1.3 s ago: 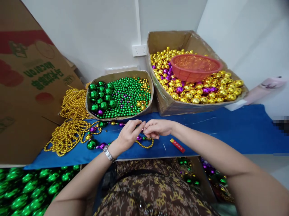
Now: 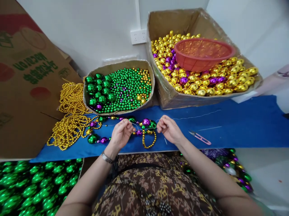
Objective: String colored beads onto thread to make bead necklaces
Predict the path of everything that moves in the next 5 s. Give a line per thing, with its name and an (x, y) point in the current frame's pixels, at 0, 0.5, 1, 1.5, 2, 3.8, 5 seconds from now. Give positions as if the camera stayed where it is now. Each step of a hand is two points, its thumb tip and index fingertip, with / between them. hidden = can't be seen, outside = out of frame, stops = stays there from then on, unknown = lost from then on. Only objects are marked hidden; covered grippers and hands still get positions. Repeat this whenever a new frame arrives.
left hand: (128, 118)/(129, 122) (143, 117)/(145, 119) (138, 113)/(141, 116) (141, 114)/(142, 116) (136, 113)/(138, 116) (149, 120)/(152, 112) (160, 124)/(160, 119)
right hand: (161, 117)/(163, 123) (142, 107)/(141, 109) (145, 118)/(143, 119) (138, 124)/(137, 123) (146, 119)/(147, 122) (144, 108)/(144, 114) (199, 135)/(196, 132)

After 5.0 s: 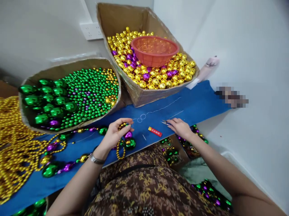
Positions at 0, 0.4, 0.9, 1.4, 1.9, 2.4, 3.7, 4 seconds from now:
red lighter: (155, 131) (155, 131) (155, 131) (155, 131) (155, 131) (152, 129) hidden (150, 121)
pink thread snips: (169, 124) (155, 128) (135, 126) (133, 125) (163, 122) (166, 122) stops
left hand: (131, 126)/(131, 122) (131, 131)/(131, 118) (130, 132)/(131, 118) (131, 132)/(133, 119) (116, 125)/(116, 109) (132, 133)/(132, 115) (133, 134)/(134, 116) (127, 120)/(123, 104)
right hand: (169, 125)/(167, 122) (154, 125)/(150, 125) (134, 128)/(129, 128) (134, 127)/(129, 128) (160, 123)/(159, 119) (149, 130)/(146, 129) (134, 124)/(137, 129) (142, 123)/(143, 119)

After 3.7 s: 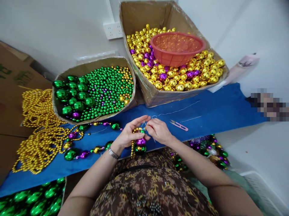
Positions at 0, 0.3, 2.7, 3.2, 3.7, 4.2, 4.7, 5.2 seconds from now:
green, purple and gold bead necklace: (105, 140) (105, 137) outside hidden hidden hidden hidden hidden
red lighter: hidden (163, 123) outside (231, 147) (148, 116) (216, 116) (199, 143) (201, 143)
length of white thread: hidden hidden hidden (129, 111) (131, 106) (162, 116) (150, 130) (156, 129)
left hand: (145, 135)/(147, 117) (140, 120)/(138, 103) unknown
right hand: (146, 124)/(148, 129) (154, 124)/(155, 120) outside (215, 139)/(211, 136) (131, 117)/(132, 122) (191, 111)/(186, 114) (193, 140)/(188, 129) (189, 140)/(187, 143)

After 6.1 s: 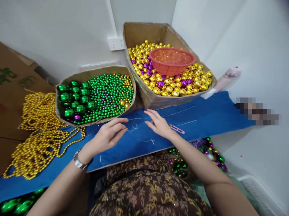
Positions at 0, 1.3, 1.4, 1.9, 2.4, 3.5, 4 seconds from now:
small gold bead strand: (38, 152) (38, 152) (38, 152) (50, 149) (58, 145) (73, 141) (76, 139)
length of white thread: (135, 127) (135, 127) (135, 127) (135, 127) (107, 129) (106, 128) (103, 128)
left hand: (124, 131)/(127, 131) (102, 136)/(103, 136) (98, 131)/(98, 130) (100, 129)/(99, 127) (108, 138)/(109, 139) (120, 134)/(120, 137) (117, 133)/(118, 136)
right hand: (147, 121)/(145, 115) (138, 128)/(138, 129) (143, 131)/(143, 133) (162, 144)/(161, 144) (125, 136)/(127, 134) (124, 132)/(126, 132) (125, 127)/(121, 125)

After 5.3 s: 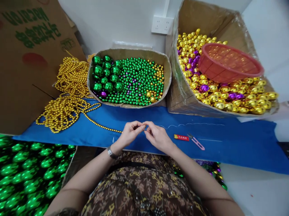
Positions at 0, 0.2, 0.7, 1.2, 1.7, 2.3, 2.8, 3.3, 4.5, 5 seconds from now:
small gold bead strand: (102, 126) (102, 126) (101, 126) (103, 127) (103, 126) (105, 126) (104, 127) (102, 122) (148, 130) (142, 142)
length of white thread: (145, 127) (146, 128) (144, 125) (144, 124) (147, 123) (150, 123) (152, 124) (140, 124) hidden (182, 130)
left hand: (146, 126)/(145, 128) (145, 125)/(144, 128) (146, 126)/(145, 128) (144, 127)/(146, 127) (147, 123)/(145, 127) (150, 125)/(149, 128) (145, 126)/(145, 129) (139, 125)/(139, 121) (122, 130)/(123, 128) (117, 141)/(120, 138)
right hand: (146, 131)/(142, 125) (150, 129)/(150, 126) (148, 126)/(143, 122) (147, 126)/(144, 125) (149, 123)/(147, 123) (156, 117)/(155, 120) (166, 109)/(167, 112) (142, 127)/(135, 121) (185, 131)/(183, 130) (171, 142)/(170, 143)

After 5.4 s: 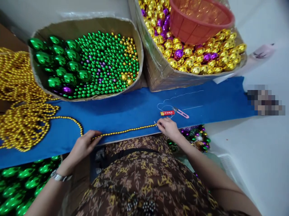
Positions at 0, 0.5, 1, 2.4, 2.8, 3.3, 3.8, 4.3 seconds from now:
pink thread snips: (182, 113) (182, 113) (182, 113) (182, 113) (182, 113) (177, 110) (168, 106) (146, 103)
small gold bead strand: (129, 130) (129, 130) (130, 130) (153, 103) (180, 103) (179, 99) (176, 97) (179, 102)
left hand: (103, 136)/(103, 134) (99, 135)/(101, 135) (99, 136)/(101, 137) (79, 116)/(78, 117) (92, 110)/(91, 111) (93, 111)/(93, 113) (95, 111)/(94, 113) (89, 110)/(89, 111)
right hand: (159, 123)/(159, 125) (158, 124)/(159, 126) (158, 123)/(159, 126) (162, 96)/(161, 97) (188, 103)/(186, 98) (181, 112)/(176, 108) (171, 108)/(169, 104) (144, 104)/(145, 103)

